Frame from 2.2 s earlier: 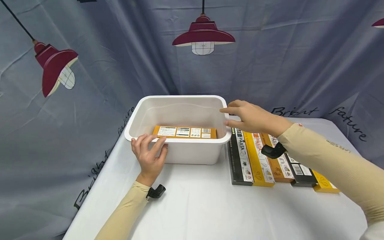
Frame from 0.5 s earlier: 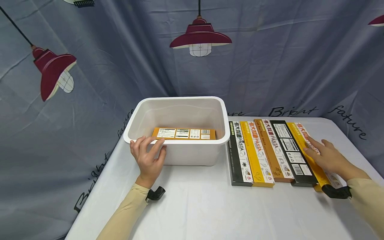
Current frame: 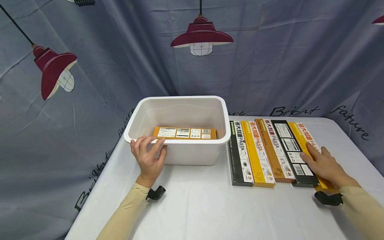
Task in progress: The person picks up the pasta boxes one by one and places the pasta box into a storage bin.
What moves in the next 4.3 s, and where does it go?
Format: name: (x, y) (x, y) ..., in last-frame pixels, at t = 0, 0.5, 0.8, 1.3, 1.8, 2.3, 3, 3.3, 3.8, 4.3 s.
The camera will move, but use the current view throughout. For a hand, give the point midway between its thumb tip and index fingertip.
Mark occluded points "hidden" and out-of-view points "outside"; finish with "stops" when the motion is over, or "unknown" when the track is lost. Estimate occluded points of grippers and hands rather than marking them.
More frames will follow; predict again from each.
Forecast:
yellow pasta box: (311, 153) (312, 154) (319, 159) (320, 161) (319, 161) (318, 162) (319, 161) (322, 158) (310, 142) (290, 124)
right hand: (311, 148) (318, 152) (323, 160) (326, 161) (327, 161) (327, 161) (329, 161) (333, 158) (325, 141) (307, 121)

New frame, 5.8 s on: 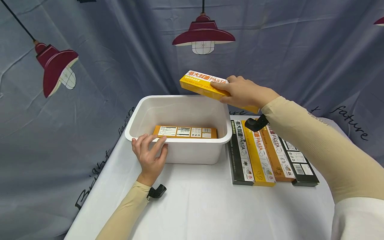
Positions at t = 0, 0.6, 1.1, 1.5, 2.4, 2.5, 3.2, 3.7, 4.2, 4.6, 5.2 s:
yellow pasta box: (221, 91) (190, 98) (184, 108) (182, 112) (185, 120) (185, 120) (185, 121) (183, 129) stops
right hand: (219, 93) (190, 101) (183, 112) (182, 115) (186, 124) (186, 124) (188, 123) (186, 117) (186, 112) (205, 95) (269, 103)

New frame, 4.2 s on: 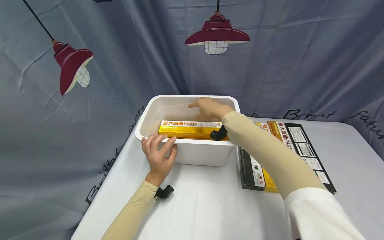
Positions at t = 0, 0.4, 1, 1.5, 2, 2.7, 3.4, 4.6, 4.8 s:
black pasta box: (309, 155) (309, 155) (309, 155) (309, 155) (309, 155) (309, 158) (311, 159) (323, 169) (323, 168)
right hand: (196, 113) (217, 96) (284, 106) (311, 127) (310, 138) (303, 149) (310, 151) (324, 164) (324, 165)

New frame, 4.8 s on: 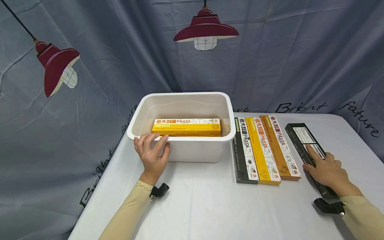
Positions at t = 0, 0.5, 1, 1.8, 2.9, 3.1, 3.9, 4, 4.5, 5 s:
black pasta box: (313, 159) (313, 159) (312, 159) (316, 155) (305, 109) (292, 105) (230, 101) (221, 103) (192, 114) (183, 123)
right hand: (315, 155) (316, 155) (316, 155) (320, 150) (304, 104) (289, 102) (228, 102) (221, 104) (193, 117) (184, 127)

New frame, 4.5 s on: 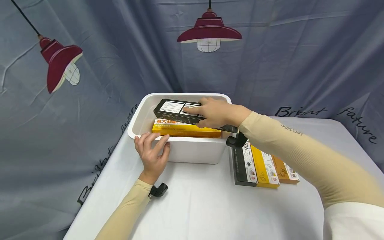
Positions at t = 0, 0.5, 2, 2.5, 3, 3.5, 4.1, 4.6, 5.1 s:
black pasta box: (194, 115) (185, 124) (183, 133) (183, 133) stops
right hand: (194, 118) (185, 127) (183, 138) (184, 135) (180, 134) (191, 120) (266, 112) (294, 129) (288, 139)

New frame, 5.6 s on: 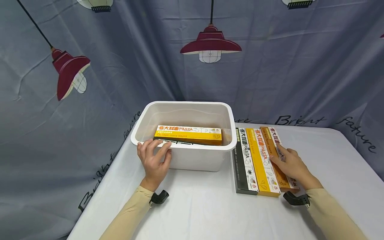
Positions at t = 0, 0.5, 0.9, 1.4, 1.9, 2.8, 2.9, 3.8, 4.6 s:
orange-brown pasta box: (278, 157) (279, 157) (279, 158) (287, 163) (289, 165) (289, 165) (289, 164) (295, 158) (287, 124)
right hand: (278, 150) (275, 149) (275, 150) (283, 159) (292, 164) (291, 163) unknown

